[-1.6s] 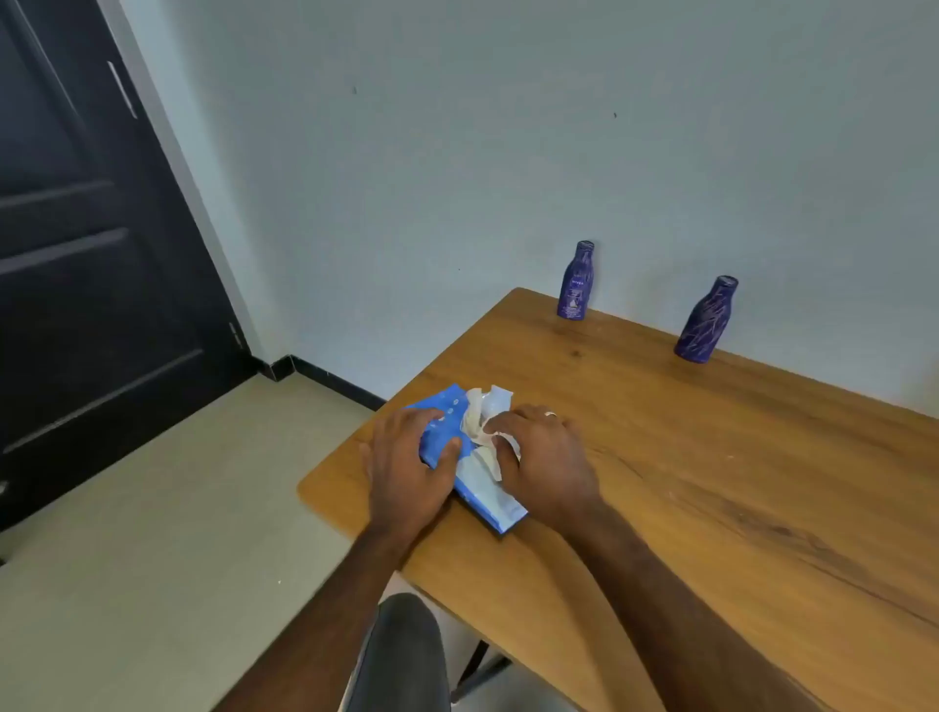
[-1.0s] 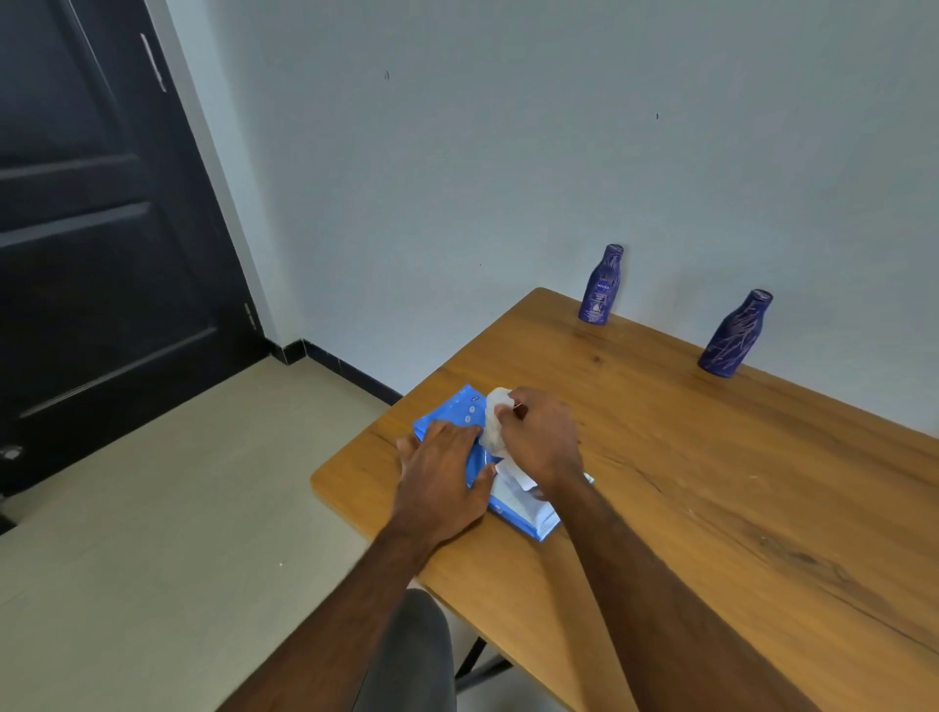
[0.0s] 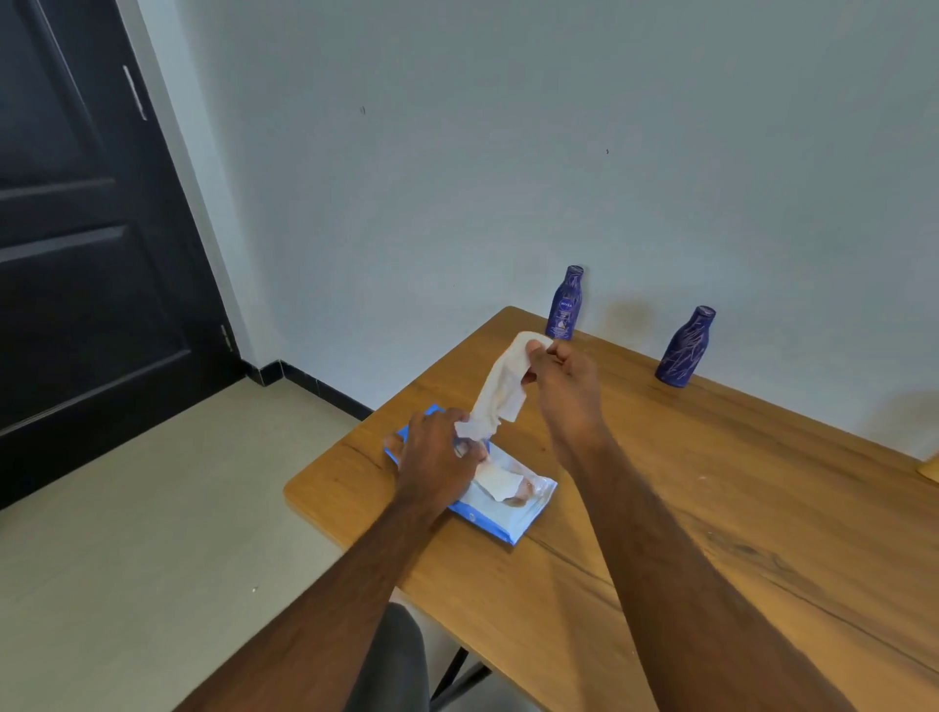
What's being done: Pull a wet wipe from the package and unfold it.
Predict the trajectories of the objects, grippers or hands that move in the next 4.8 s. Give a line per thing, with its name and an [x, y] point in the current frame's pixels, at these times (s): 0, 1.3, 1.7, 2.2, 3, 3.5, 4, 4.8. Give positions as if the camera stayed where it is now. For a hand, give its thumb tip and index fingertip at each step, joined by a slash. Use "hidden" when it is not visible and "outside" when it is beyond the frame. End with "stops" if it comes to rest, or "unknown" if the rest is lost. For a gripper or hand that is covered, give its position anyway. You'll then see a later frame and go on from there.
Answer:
white wet wipe: [503, 385] [639, 454] [632, 431] [633, 432] [650, 419] [695, 343] [678, 351] [654, 410]
left hand: [484, 439]/[467, 417] [646, 407]/[640, 408] [623, 396]/[628, 382] [611, 372]/[616, 380] [625, 406]/[633, 371] [624, 319]/[662, 301] [629, 304]/[652, 285] [610, 368]/[616, 345]
right hand: [535, 346]/[522, 348] [640, 425]/[626, 385] [684, 412]/[684, 395] [674, 420]/[697, 393] [694, 415]/[689, 391] [776, 344]/[751, 324] [764, 381]/[746, 378] [662, 380]/[651, 390]

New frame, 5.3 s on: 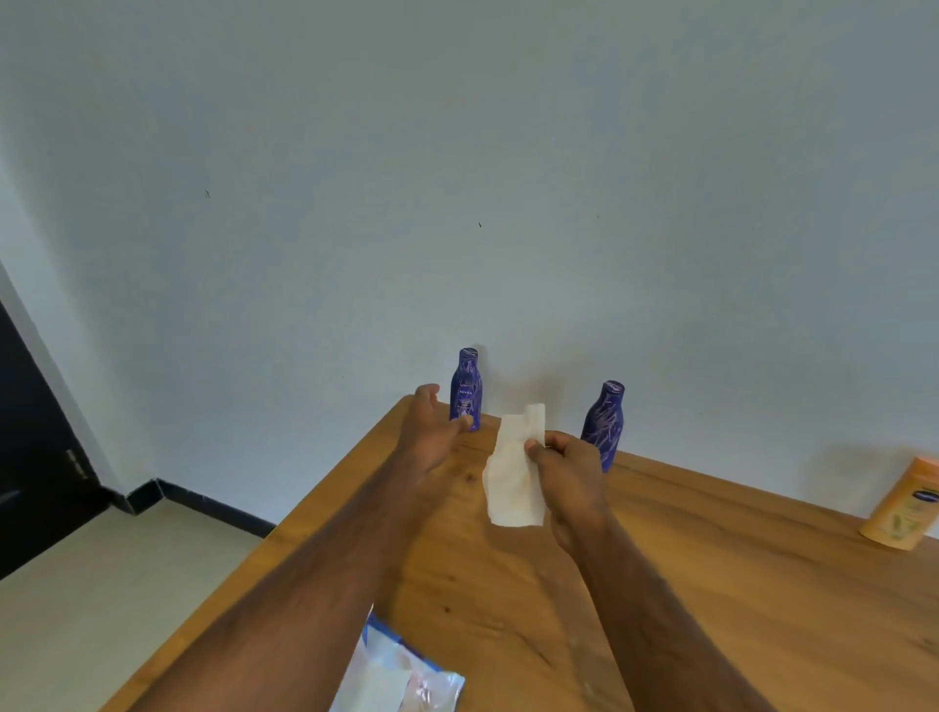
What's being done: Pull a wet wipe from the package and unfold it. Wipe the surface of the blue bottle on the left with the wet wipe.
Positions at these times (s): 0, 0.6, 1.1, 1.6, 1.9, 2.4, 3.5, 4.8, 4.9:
white wet wipe: [515, 468] [538, 487] [707, 609] [724, 577] [702, 558] [745, 592] [796, 585] [679, 571] [678, 558]
blue Nivea lotion bottle: [467, 391] [489, 396] [701, 600] [749, 666] [725, 674] [738, 700] outside outside outside
left hand: [473, 414]/[440, 386] [483, 393]/[473, 396] [641, 555]/[643, 552] [675, 626]/[674, 605] [676, 618]/[674, 609] [684, 631]/[677, 621] [677, 622]/[663, 617] [673, 610]/[672, 610] [662, 593]/[667, 596]
right hand: [532, 444]/[524, 441] [560, 463]/[555, 452] [732, 606]/[715, 576] [742, 593]/[713, 562] [747, 601]/[725, 562] [775, 592]/[731, 586] [793, 592]/[781, 577] [710, 609]/[684, 564] [706, 608]/[689, 555]

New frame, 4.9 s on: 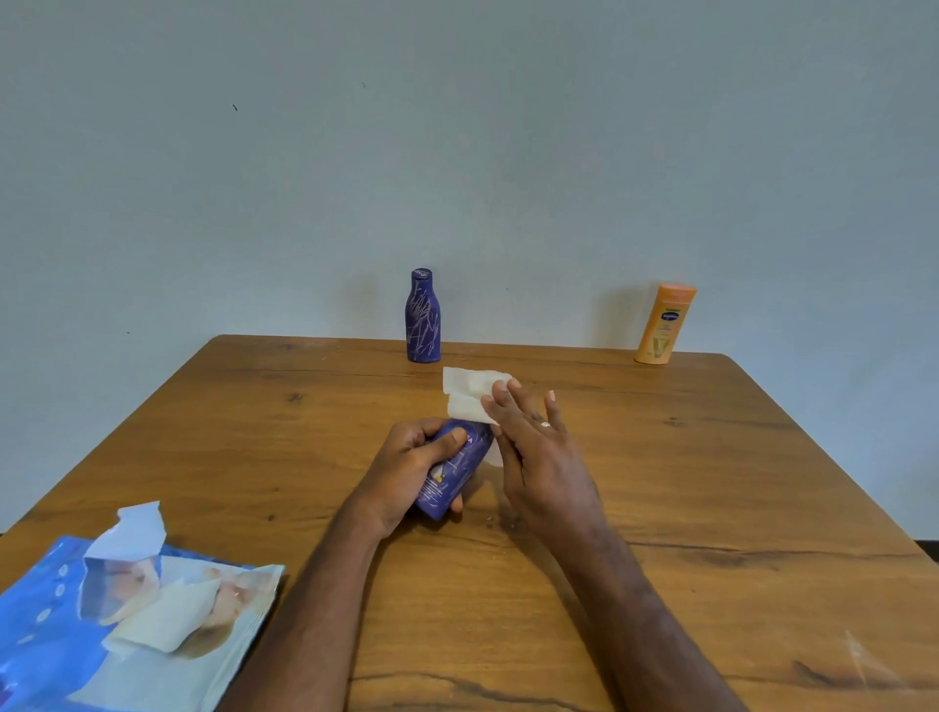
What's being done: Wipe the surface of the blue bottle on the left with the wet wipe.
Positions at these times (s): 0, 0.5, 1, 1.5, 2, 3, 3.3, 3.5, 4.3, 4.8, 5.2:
white wet wipe: [477, 398] [487, 393] [534, 415] [532, 431] [554, 451] [505, 461] [493, 474] [487, 482] [487, 488] [508, 498] [496, 463]
blue Nivea lotion bottle: [456, 462] [470, 464] [493, 468] [484, 482] [461, 453] [447, 425] [433, 419] [432, 415] [413, 407] [449, 418] [419, 414]
left hand: [467, 431]/[477, 437] [478, 435]/[486, 443] [497, 450]/[504, 456] [491, 461]/[497, 480] [462, 433]/[474, 452] [491, 428]/[464, 403] [481, 442]/[447, 401] [483, 445]/[449, 398] [461, 433]/[433, 392] [503, 449]/[468, 404] [471, 439]/[442, 401]
right hand: [502, 430]/[487, 393] [507, 429]/[499, 386] [560, 424]/[533, 416] [557, 423]/[528, 422] [583, 419]/[565, 423] [525, 424]/[493, 422] [507, 464]/[521, 413] [493, 464]/[507, 394] [510, 443]/[514, 441] [508, 429]/[522, 411] [509, 450]/[493, 436]

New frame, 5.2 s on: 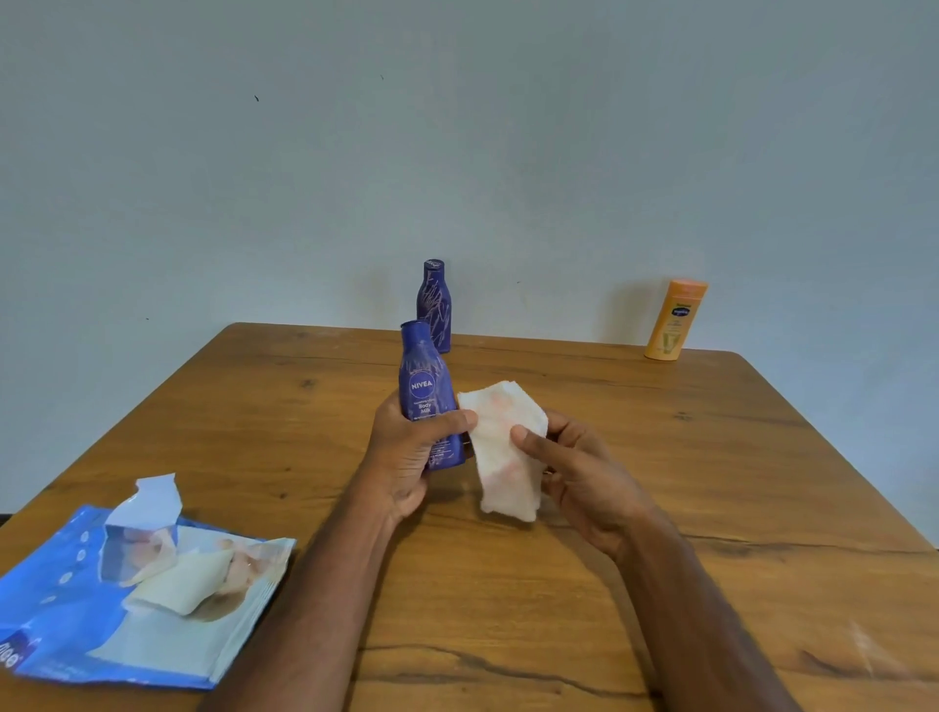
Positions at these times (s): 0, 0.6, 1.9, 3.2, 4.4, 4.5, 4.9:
white wet wipe: [505, 446] [512, 369] [501, 372] [462, 399] [509, 378] [487, 381] [414, 427]
blue Nivea lotion bottle: [430, 396] [485, 441] [479, 441] [451, 421] [472, 441] [469, 439] [418, 404]
left hand: [480, 422]/[452, 386] [484, 403]/[523, 429] [469, 399]/[500, 426] [441, 398]/[456, 381] [461, 411]/[486, 409] [458, 409]/[483, 404] [396, 383]/[429, 392]
right hand: [518, 432]/[502, 420] [510, 418]/[513, 376] [517, 420]/[510, 380] [483, 440]/[475, 395] [508, 416]/[492, 428] [474, 427]/[459, 438] [458, 457]/[434, 417]

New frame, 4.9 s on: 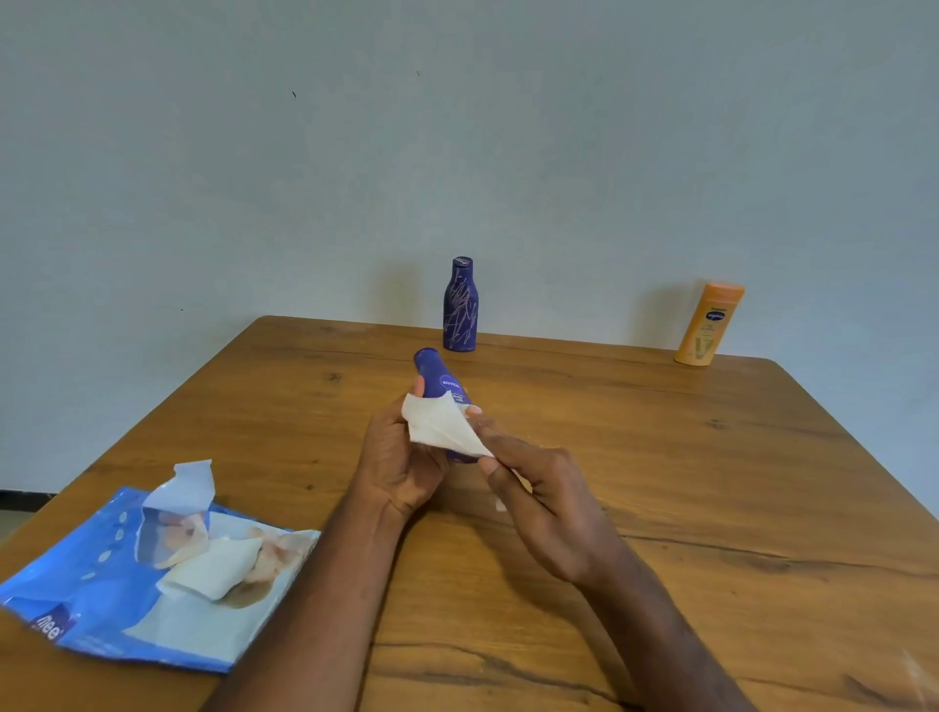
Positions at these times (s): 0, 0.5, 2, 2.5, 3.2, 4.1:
white wet wipe: [445, 424] [458, 421] [514, 418] [552, 388] [542, 406] [521, 393]
blue Nivea lotion bottle: [446, 402] [462, 410] [483, 428] [526, 460] [524, 484] [507, 497]
left hand: [425, 380]/[457, 390] [443, 388]/[465, 387] [468, 391]/[492, 390] [545, 434]/[525, 396] [513, 410]/[523, 410] [512, 413]/[535, 433]
right hand: [487, 456]/[464, 415] [491, 456]/[474, 420] [528, 422]/[499, 427] [551, 411]/[526, 403] [537, 426]/[512, 435] [544, 414]/[530, 429]

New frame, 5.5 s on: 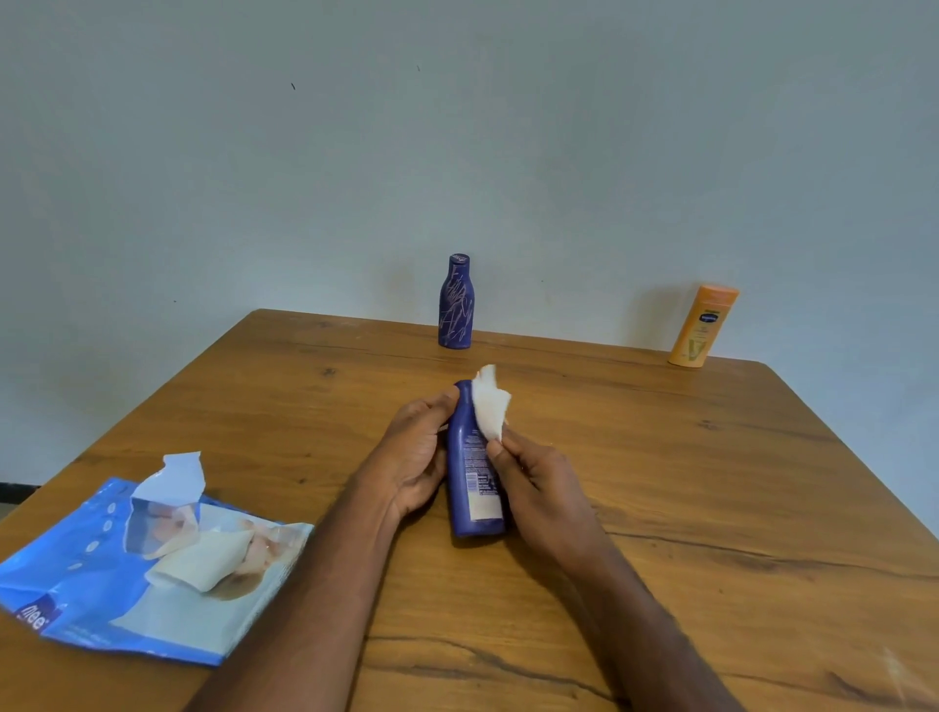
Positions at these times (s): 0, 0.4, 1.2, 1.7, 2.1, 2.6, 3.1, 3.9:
white wet wipe: [490, 402] [433, 448] [475, 418] [438, 448] [503, 403] [497, 440] [451, 445] [487, 431]
blue Nivea lotion bottle: [474, 461] [449, 434] [449, 434] [440, 428] [492, 464] [468, 444] [481, 454] [480, 458]
left hand: [463, 396]/[484, 404] [430, 380]/[444, 401] [411, 380]/[429, 390] [412, 381]/[428, 398] [471, 398]/[495, 407] [438, 382]/[461, 393] [453, 392]/[466, 402] [452, 396]/[469, 398]
right hand: [489, 442]/[474, 424] [460, 489]/[434, 453] [492, 451]/[470, 443] [475, 478]/[451, 450] [510, 429]/[485, 436] [505, 439]/[478, 449] [494, 474]/[464, 444] [505, 448]/[477, 453]

